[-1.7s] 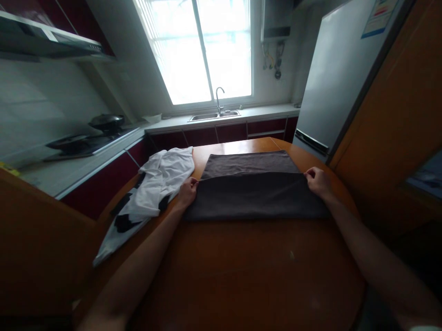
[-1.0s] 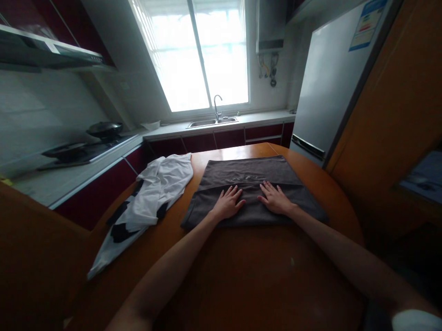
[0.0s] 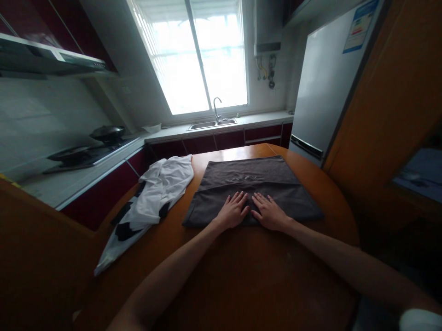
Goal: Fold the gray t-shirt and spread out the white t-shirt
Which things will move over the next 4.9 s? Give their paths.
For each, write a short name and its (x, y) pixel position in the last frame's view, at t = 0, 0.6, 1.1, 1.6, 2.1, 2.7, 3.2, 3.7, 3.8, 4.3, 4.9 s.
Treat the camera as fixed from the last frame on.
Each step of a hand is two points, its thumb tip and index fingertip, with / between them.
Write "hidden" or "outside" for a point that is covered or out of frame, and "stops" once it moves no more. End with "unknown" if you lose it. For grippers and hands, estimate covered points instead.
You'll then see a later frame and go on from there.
gray t-shirt: (250, 187) (250, 187) (250, 187) (250, 189) (247, 208) (247, 214) (245, 206) (245, 205) (245, 203) stops
left hand: (249, 208)/(249, 195) (230, 198)/(229, 186) (204, 212)/(207, 204) (187, 225)/(197, 221) (165, 251)/(175, 248) (154, 209)/(161, 199) (188, 192)/(188, 191) (193, 186)/(192, 187) stops
right hand: (252, 212)/(251, 198) (275, 193)/(276, 183) (301, 201)/(297, 194) (318, 218)/(309, 212) (332, 240)/(326, 238) (323, 188)/(317, 185) (286, 179)/(287, 178) (283, 174)/(284, 174) stops

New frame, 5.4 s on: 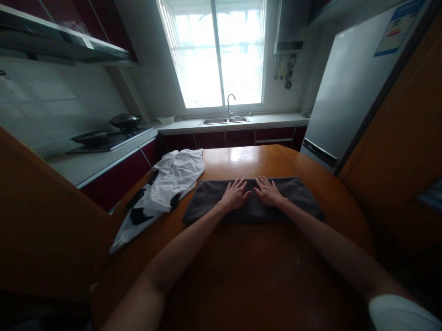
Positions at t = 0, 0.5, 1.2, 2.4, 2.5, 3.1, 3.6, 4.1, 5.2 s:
left hand: (250, 192)/(248, 183) (251, 195)/(248, 185) (246, 189)/(243, 181) (220, 181)/(217, 174) (233, 185)/(229, 177) (249, 194)/(245, 184) (249, 194)/(245, 184) (250, 193)/(247, 183) (254, 201)/(251, 191)

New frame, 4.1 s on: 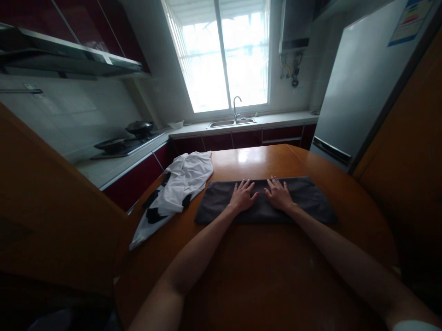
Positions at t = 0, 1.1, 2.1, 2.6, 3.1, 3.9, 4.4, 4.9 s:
gray t-shirt: (262, 200) (262, 200) (262, 201) (260, 201) (280, 201) (297, 194) stops
left hand: (259, 193)/(256, 183) (263, 201)/(260, 191) (215, 198)/(207, 194) (219, 188)/(213, 186) (262, 191)/(264, 187) (269, 197)/(273, 196) (273, 204)/(277, 200) (273, 204)/(277, 201)
right hand: (266, 189)/(268, 180) (313, 175)/(317, 176) (283, 179)/(280, 179) (264, 190)/(259, 190) (262, 181)/(263, 189) (308, 173)/(307, 174) (312, 187)/(315, 187) (313, 180)/(313, 178)

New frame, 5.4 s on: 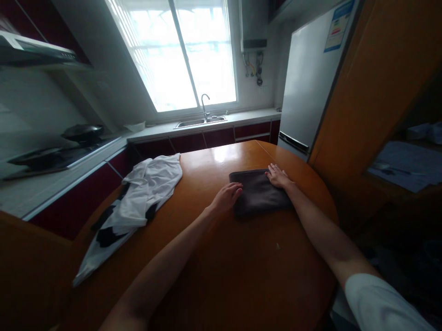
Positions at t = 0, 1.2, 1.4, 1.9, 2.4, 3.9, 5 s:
left hand: (242, 188)/(245, 186) (258, 190)/(255, 179) (248, 180)/(245, 171) (245, 183)/(246, 173) (239, 209)/(248, 202) (254, 188)/(255, 182) (225, 175)/(228, 175)
right hand: (266, 171)/(268, 165) (266, 172)/(268, 165) (266, 172)/(268, 164) (266, 172)/(268, 165) (266, 172)/(268, 165) (274, 165)/(278, 159) (275, 170)/(278, 171)

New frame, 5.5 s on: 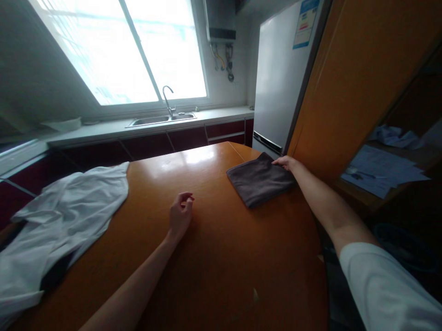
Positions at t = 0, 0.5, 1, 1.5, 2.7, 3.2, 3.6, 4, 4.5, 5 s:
left hand: (191, 198)/(192, 195) (193, 199)/(194, 195) (194, 202)/(194, 195) (195, 202)/(196, 196) (197, 202)/(197, 192) (198, 202)/(198, 192) (199, 203)/(199, 193) (198, 204)/(200, 196) stops
right hand: (268, 161)/(271, 165) (275, 162)/(279, 158) (263, 162)/(267, 157) (235, 181)/(239, 170) (240, 175)/(243, 175) (267, 161)/(272, 157) (265, 157)/(270, 151) (232, 174)/(233, 165) (262, 163)/(266, 157) (267, 158)/(272, 153)

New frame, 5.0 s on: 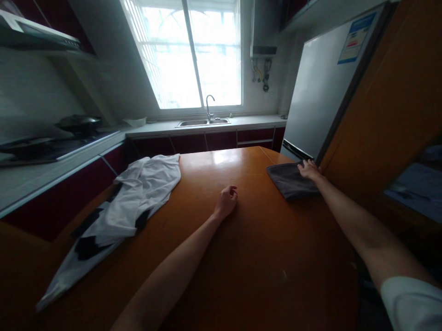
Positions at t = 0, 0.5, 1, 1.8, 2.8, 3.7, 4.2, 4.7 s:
white t-shirt: (137, 191) (137, 191) (137, 191) (137, 191) (144, 193) (183, 211) (179, 215) (184, 264)
left hand: (234, 194)/(237, 189) (235, 194)/(238, 190) (233, 194)/(235, 190) (231, 195)/(232, 186) (139, 195)/(133, 192) (184, 195)/(184, 196) (163, 193)/(157, 198) (210, 219)/(211, 217)
right hand: (298, 164)/(304, 160) (286, 163)/(289, 160) (244, 186)/(244, 180) (243, 192)/(245, 186) (243, 192)/(245, 186) (235, 190)/(231, 187) (216, 225)/(214, 231) (220, 219)/(220, 220)

